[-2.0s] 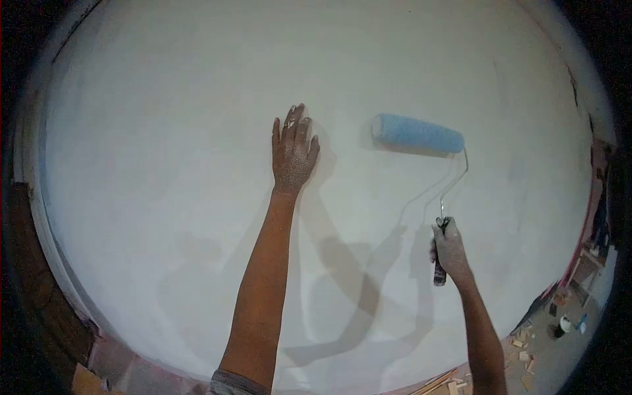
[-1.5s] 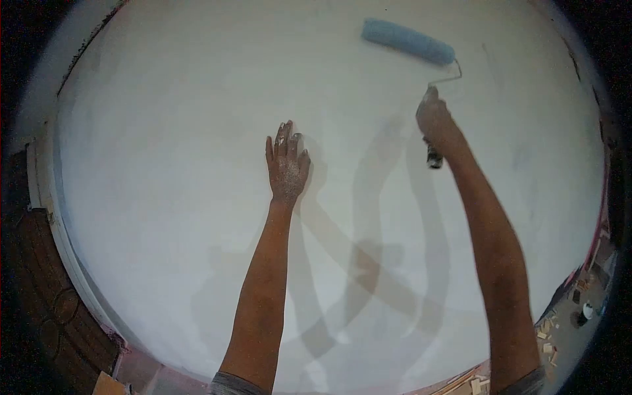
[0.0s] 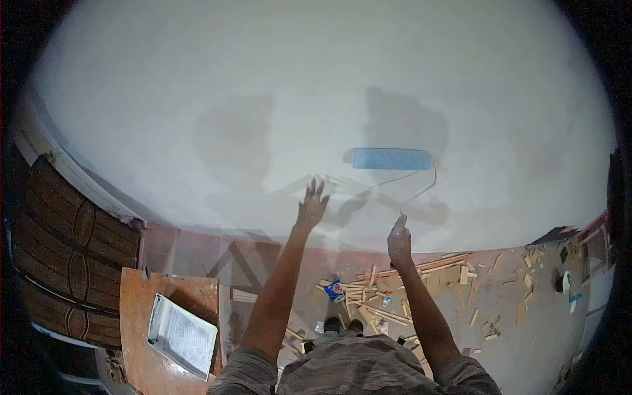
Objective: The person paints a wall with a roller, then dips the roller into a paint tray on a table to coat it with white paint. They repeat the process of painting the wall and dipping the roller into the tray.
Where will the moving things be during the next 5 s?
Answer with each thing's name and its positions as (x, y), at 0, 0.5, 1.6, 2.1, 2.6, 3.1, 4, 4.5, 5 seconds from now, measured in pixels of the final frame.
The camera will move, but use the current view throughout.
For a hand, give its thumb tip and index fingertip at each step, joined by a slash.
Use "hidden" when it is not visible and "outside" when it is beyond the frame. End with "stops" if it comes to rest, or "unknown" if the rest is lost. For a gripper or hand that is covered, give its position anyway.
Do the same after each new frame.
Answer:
blue paint roller: (393, 159) (394, 131) (366, 267) (386, 270) (308, 310) (139, 329) (146, 337) stops
left hand: (328, 196)/(321, 181) (390, 215)/(408, 210) (348, 297)/(350, 300) (332, 325)/(338, 326) (286, 360)/(289, 360) (166, 368)/(167, 368) (175, 360)/(167, 353) stops
right hand: (396, 226)/(403, 217) (393, 220)/(405, 213) (370, 308)/(370, 305) (391, 319)/(392, 323) (336, 360)/(341, 361) (191, 372)/(195, 370) (170, 355)/(172, 353) (166, 349)/(170, 348) (166, 349)/(170, 347)

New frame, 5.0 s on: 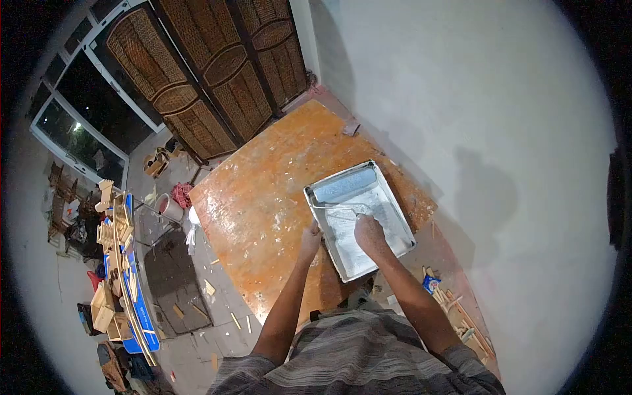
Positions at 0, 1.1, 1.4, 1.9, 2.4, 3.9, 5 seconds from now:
blue paint roller: (345, 185) (363, 221) (349, 197) (344, 191) (338, 184) (354, 196) (338, 188)
right hand: (360, 224)/(361, 224) (386, 273)/(392, 272) (369, 241)/(372, 240) (366, 225)/(368, 224) (359, 213)/(361, 213) (379, 246)/(377, 258) (368, 234)/(373, 232)

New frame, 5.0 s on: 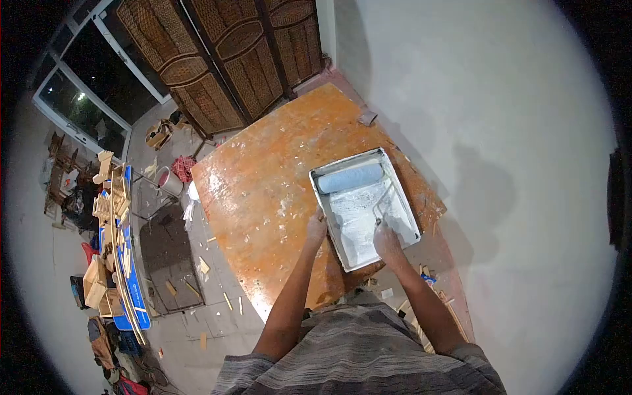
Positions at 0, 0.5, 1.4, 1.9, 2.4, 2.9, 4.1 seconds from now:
blue paint roller: (351, 179) (352, 182) (349, 176) (360, 199) (372, 220) (362, 193) (358, 180)
right hand: (378, 230)/(382, 228) (387, 228)/(389, 228) (378, 218)/(382, 221) (394, 249)/(399, 253) (400, 284)/(403, 290) (383, 255)/(388, 249) (375, 234)/(376, 235)

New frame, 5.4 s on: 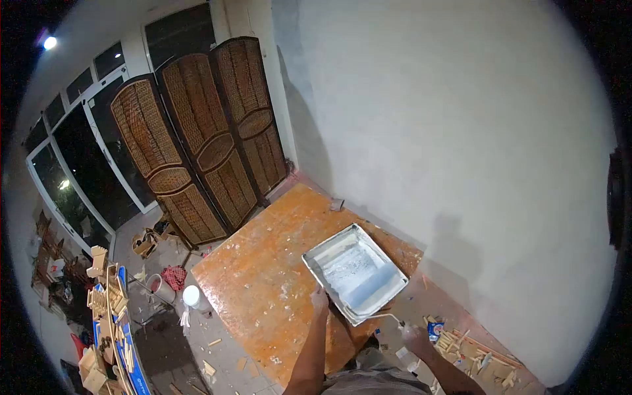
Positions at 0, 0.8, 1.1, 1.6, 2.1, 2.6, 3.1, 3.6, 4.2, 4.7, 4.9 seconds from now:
blue paint roller: (372, 287) (377, 295) (347, 260) (372, 286) (335, 247) (373, 285) (364, 276) (330, 247) (387, 278) (505, 283) (512, 290)
left hand: (324, 289)/(322, 283) (324, 287)/(321, 281) (326, 286)/(325, 282) (325, 287)/(325, 283) (324, 287)/(325, 282) (324, 286)/(323, 285) (325, 287)/(327, 284) (326, 286)/(327, 282) (317, 294)/(323, 298) (464, 338)/(464, 340) (488, 339)/(487, 342)
right hand: (402, 331)/(406, 331) (408, 335)/(415, 338) (373, 305)/(379, 299) (402, 325)/(408, 325) (356, 273)/(363, 281) (406, 323)/(412, 324) (394, 308)/(405, 314) (354, 269)/(362, 272) (407, 326)/(410, 327) (496, 328)/(496, 331) (502, 323)/(502, 328)

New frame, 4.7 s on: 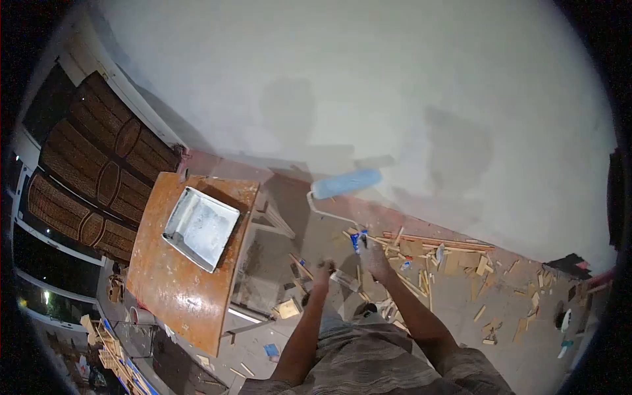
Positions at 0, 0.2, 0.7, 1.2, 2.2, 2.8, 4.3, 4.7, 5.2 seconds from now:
blue paint roller: (347, 184) (384, 185) (399, 174) (380, 197) (419, 199) (398, 207) (386, 202) (421, 202) (391, 204)
left hand: (329, 260)/(331, 262) (369, 254)/(371, 257) (409, 195)/(416, 200) (394, 204)/(395, 207) (436, 209)/(435, 208) (418, 217)/(417, 216) (400, 221)/(403, 219) (438, 228)/(436, 225) (403, 227)/(402, 227)
right hand: (357, 244)/(364, 246) (384, 230)/(388, 234) (414, 199)/(415, 206) (397, 206)/(400, 211) (439, 205)/(442, 209) (419, 215)/(419, 219) (404, 224)/(404, 224) (439, 229)/(441, 230) (403, 224)/(402, 227)

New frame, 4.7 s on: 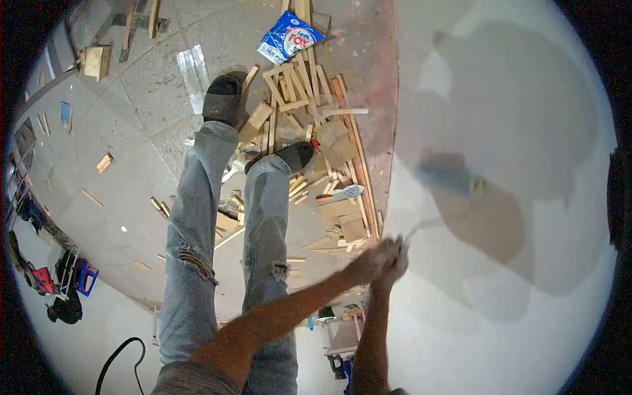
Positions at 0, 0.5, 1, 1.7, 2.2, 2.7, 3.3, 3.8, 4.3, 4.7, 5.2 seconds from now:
blue paint roller: (447, 178) (432, 96) (433, 101) (450, 144) (441, 119) (419, 102) (497, 295) hidden (545, 336) hidden hidden
left hand: (394, 255)/(399, 245) (375, 153)/(375, 148) (395, 167)/(399, 178) (394, 210)/(402, 215) (411, 210)/(415, 215) (393, 175)/(392, 175) (405, 381)/(420, 365) (520, 359)/(542, 324) outside unknown
right hand: (391, 244)/(390, 242) (382, 150)/(372, 146) (389, 173)/(386, 174) (393, 209)/(393, 202) (409, 203)/(407, 202) (393, 167)/(386, 169) (405, 357)/(406, 347) (534, 327)/(533, 308) outside unknown

